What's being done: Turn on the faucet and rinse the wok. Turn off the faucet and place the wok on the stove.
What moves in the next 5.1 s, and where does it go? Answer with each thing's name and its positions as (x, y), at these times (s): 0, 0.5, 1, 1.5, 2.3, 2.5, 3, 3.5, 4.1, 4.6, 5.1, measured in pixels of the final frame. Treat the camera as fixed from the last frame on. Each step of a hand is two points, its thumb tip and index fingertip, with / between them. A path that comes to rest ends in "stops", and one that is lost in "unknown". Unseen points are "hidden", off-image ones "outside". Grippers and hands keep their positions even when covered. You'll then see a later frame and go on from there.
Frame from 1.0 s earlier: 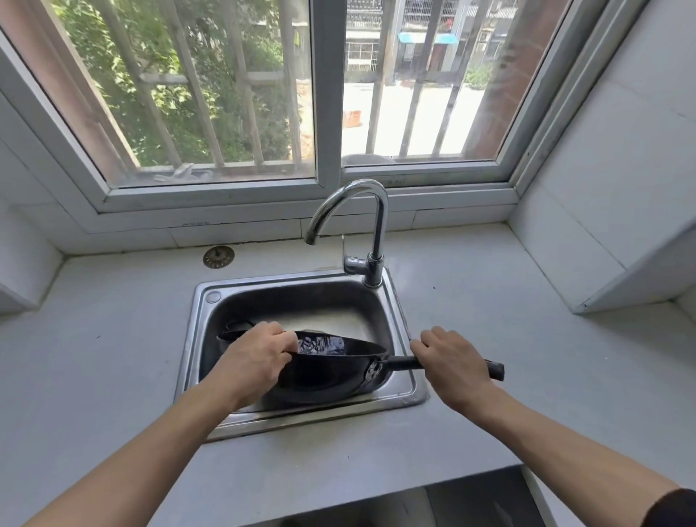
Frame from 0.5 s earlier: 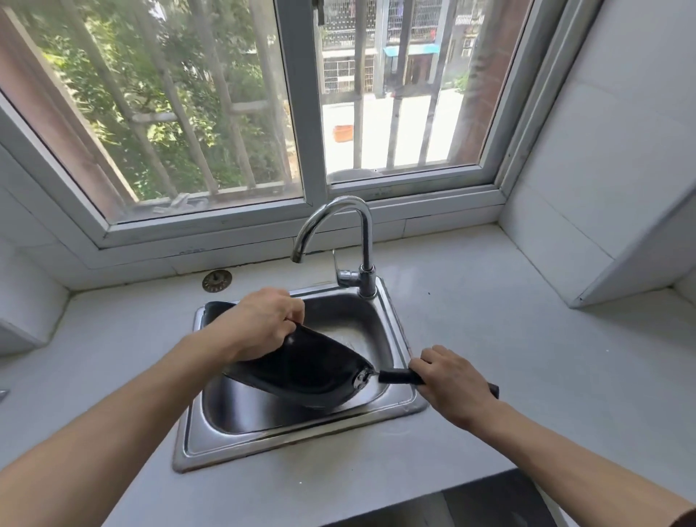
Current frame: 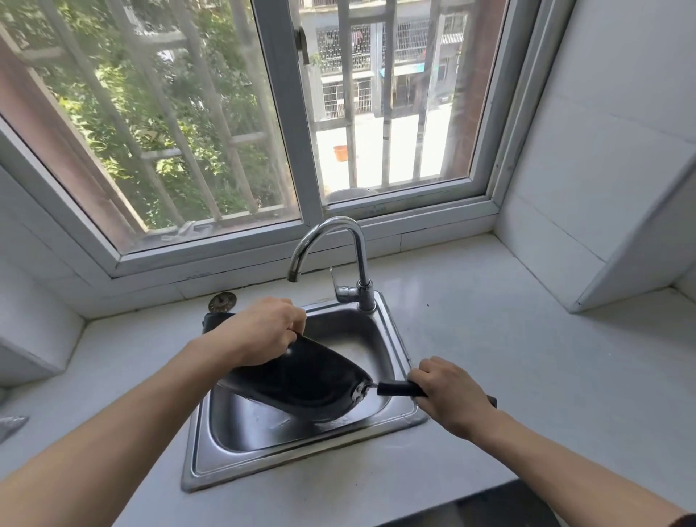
black wok with long handle: (294, 375) (303, 379) (301, 402) (283, 420) (462, 521) outside outside outside outside outside outside
left hand: (293, 334)/(297, 339) (297, 339)/(299, 345) (294, 358)/(296, 367) (276, 414)/(276, 419) outside outside outside outside outside outside outside
right hand: (413, 390)/(413, 386) (424, 390)/(421, 380) (437, 413)/(432, 399) (456, 480)/(436, 466) outside outside outside outside outside outside outside

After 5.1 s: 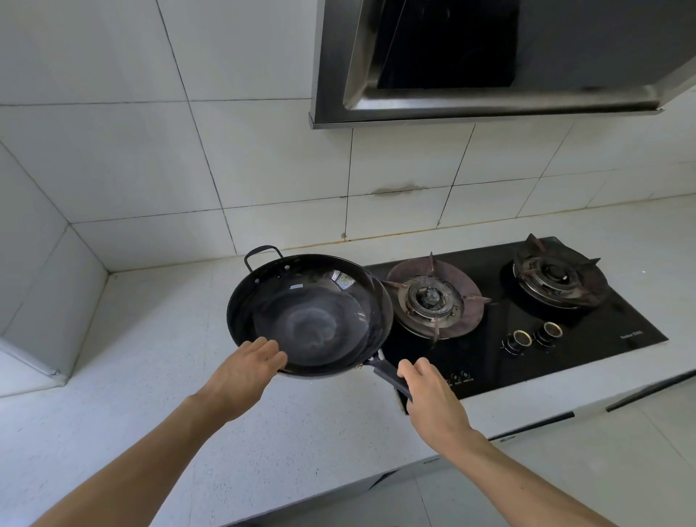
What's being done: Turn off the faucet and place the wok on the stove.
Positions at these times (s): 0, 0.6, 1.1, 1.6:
black wok with long handle: (310, 315) (304, 323) stops
left hand: (260, 382)/(277, 374) (247, 391)/(261, 374) (234, 377)/(246, 365) (261, 363)/(261, 345)
right hand: (411, 397)/(400, 378) (372, 434)/(371, 408) (340, 454)/(347, 422) (348, 414)/(353, 390)

